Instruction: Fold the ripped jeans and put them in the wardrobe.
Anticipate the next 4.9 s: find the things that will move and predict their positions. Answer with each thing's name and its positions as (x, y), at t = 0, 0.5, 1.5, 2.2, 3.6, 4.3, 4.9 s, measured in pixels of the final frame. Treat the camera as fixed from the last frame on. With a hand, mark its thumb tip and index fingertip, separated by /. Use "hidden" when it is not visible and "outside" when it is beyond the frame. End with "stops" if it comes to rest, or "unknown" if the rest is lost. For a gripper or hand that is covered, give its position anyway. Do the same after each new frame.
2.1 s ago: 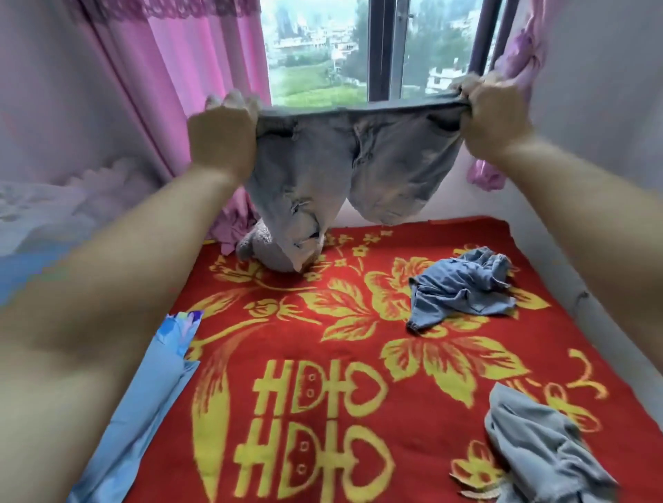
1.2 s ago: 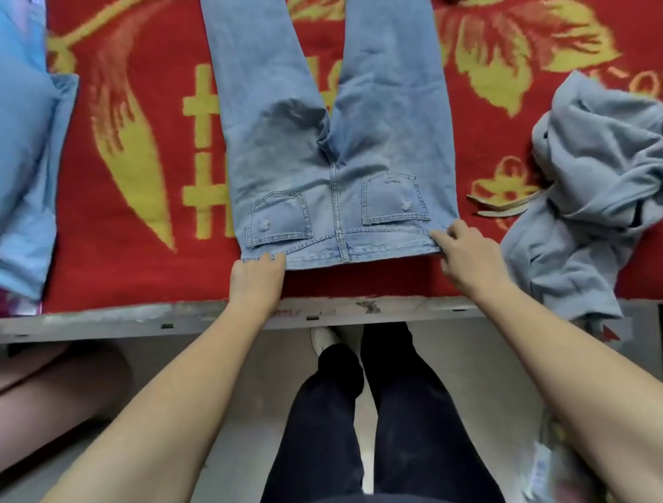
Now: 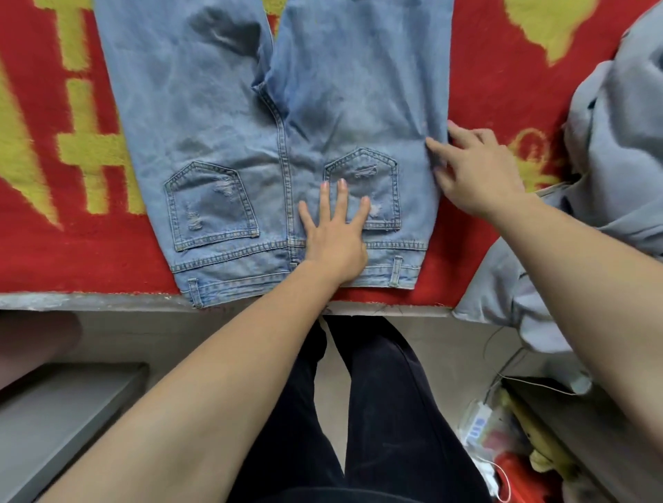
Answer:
light blue ripped jeans: (278, 109) (282, 106) (203, 118) (208, 94) (218, 132) (195, 96) (206, 73)
left hand: (356, 243)/(367, 197) (418, 242)/(402, 236) (167, 258)/(159, 261) (193, 256)/(172, 255) (179, 92)/(175, 88) (117, 69)/(121, 81) outside
right hand: (438, 167)/(432, 142) (439, 114)/(441, 104) (121, 116)/(123, 104) (148, 125)/(158, 113) outside/(220, 3) outside outside

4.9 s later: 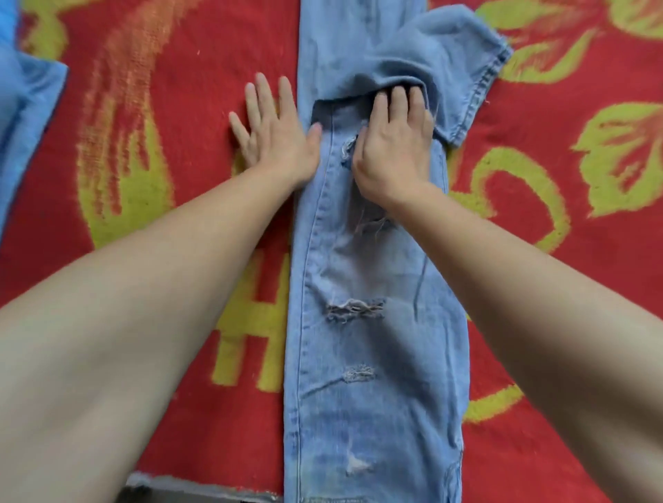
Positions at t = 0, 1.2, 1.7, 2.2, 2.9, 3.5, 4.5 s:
light blue ripped jeans: (373, 249) (373, 181) (366, 227) (377, 284) outside (405, 470) (394, 398)
left hand: (313, 123)/(276, 76) (302, 113)/(271, 66) (303, 189)/(280, 163) (326, 466)/(288, 439) outside outside/(299, 471) outside/(362, 477)
right hand: (369, 133)/(388, 95) (336, 26)/outside (381, 260)/(405, 216) (417, 476)/(446, 456) outside outside/(481, 495) outside/(433, 479)

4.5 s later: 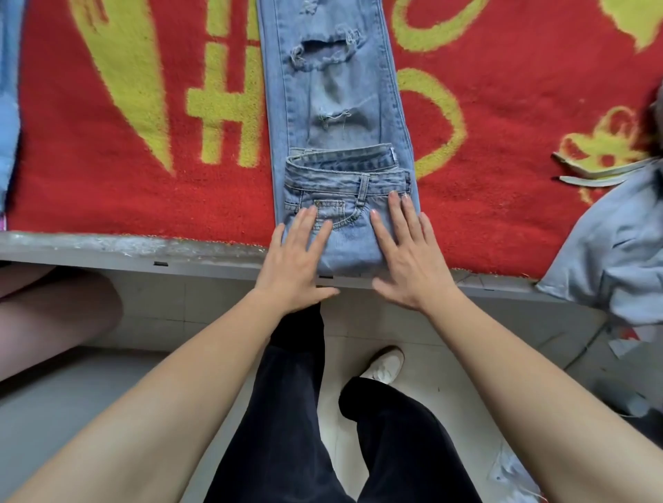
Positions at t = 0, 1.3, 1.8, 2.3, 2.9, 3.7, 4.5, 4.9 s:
light blue ripped jeans: (342, 145) (330, 126) (334, 134) (339, 133) (364, 159) (342, 107) (345, 100) (348, 105)
left hand: (332, 281)/(325, 222) (303, 184)/(292, 149) (303, 234)/(320, 179) (304, 232)/(324, 181) (293, 201)/(298, 184) (316, 140)/(319, 107) (301, 144)/(245, 175) (310, 97)/(291, 118)
right hand: (378, 273)/(379, 210) (395, 181)/(375, 125) (401, 214)/(374, 183) (399, 199)/(378, 176) (438, 169)/(416, 138) (360, 139)/(370, 103) (369, 115)/(431, 76) (384, 98)/(396, 100)

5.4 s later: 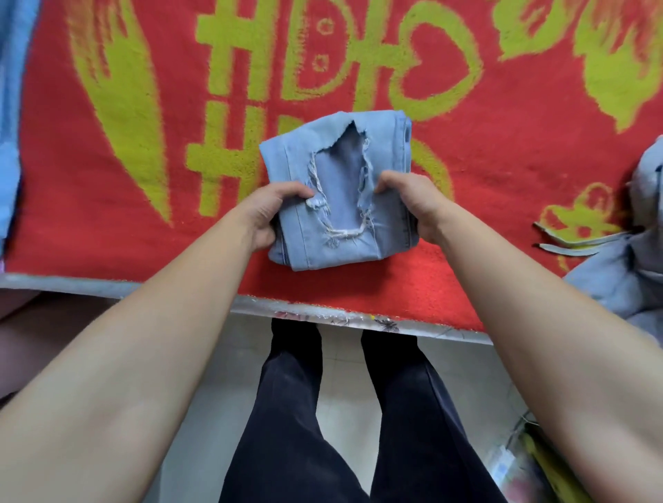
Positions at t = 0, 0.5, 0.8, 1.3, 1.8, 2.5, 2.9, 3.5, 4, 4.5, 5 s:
light blue ripped jeans: (340, 191) (208, 203) hidden hidden hidden hidden hidden hidden hidden hidden hidden
left hand: (314, 200)/(321, 192) outside/(91, 204) unknown
right hand: (375, 191)/(368, 191) (476, 1)/(329, 99) unknown

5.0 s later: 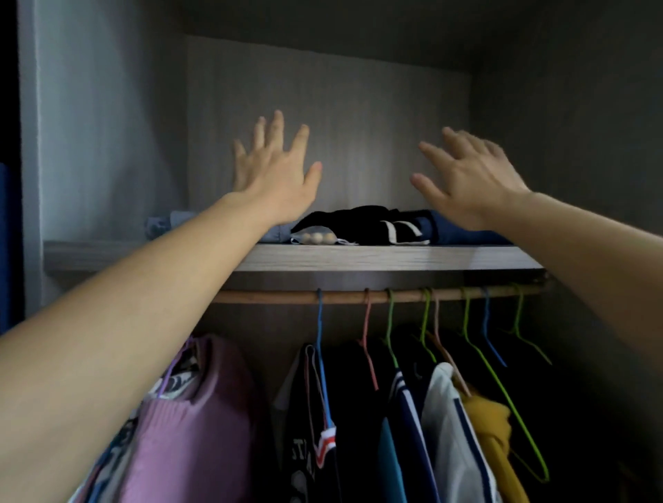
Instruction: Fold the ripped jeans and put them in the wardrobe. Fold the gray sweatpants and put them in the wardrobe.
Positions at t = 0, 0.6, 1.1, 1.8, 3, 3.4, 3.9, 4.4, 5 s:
left hand: (316, 161)/(300, 121) outside unknown
right hand: (415, 175)/(424, 140) outside unknown

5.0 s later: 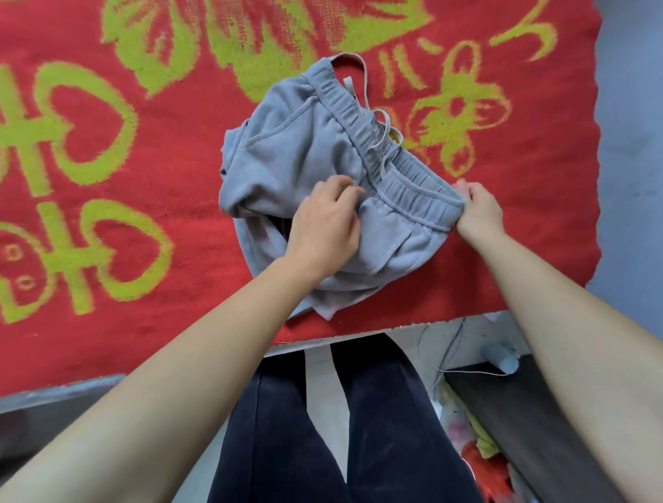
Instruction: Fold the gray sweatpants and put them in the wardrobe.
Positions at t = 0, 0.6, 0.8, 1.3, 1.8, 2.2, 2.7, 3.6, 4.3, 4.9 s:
gray drawstring sweatpants: (337, 187) (332, 223) (331, 232) (313, 211) (323, 206) (339, 187) (186, 197) hidden hidden hidden
left hand: (349, 213)/(356, 192) (344, 136)/(340, 121) (362, 167)/(363, 142) (421, 261)/(387, 260) (430, 279)/(378, 255) (326, 289)/(328, 264) unknown
right hand: (453, 188)/(453, 194) (410, 233)/(402, 217) (404, 267)/(398, 255) (382, 115)/(381, 127) (411, 158)/(406, 156) (453, 190)/(453, 184) unknown

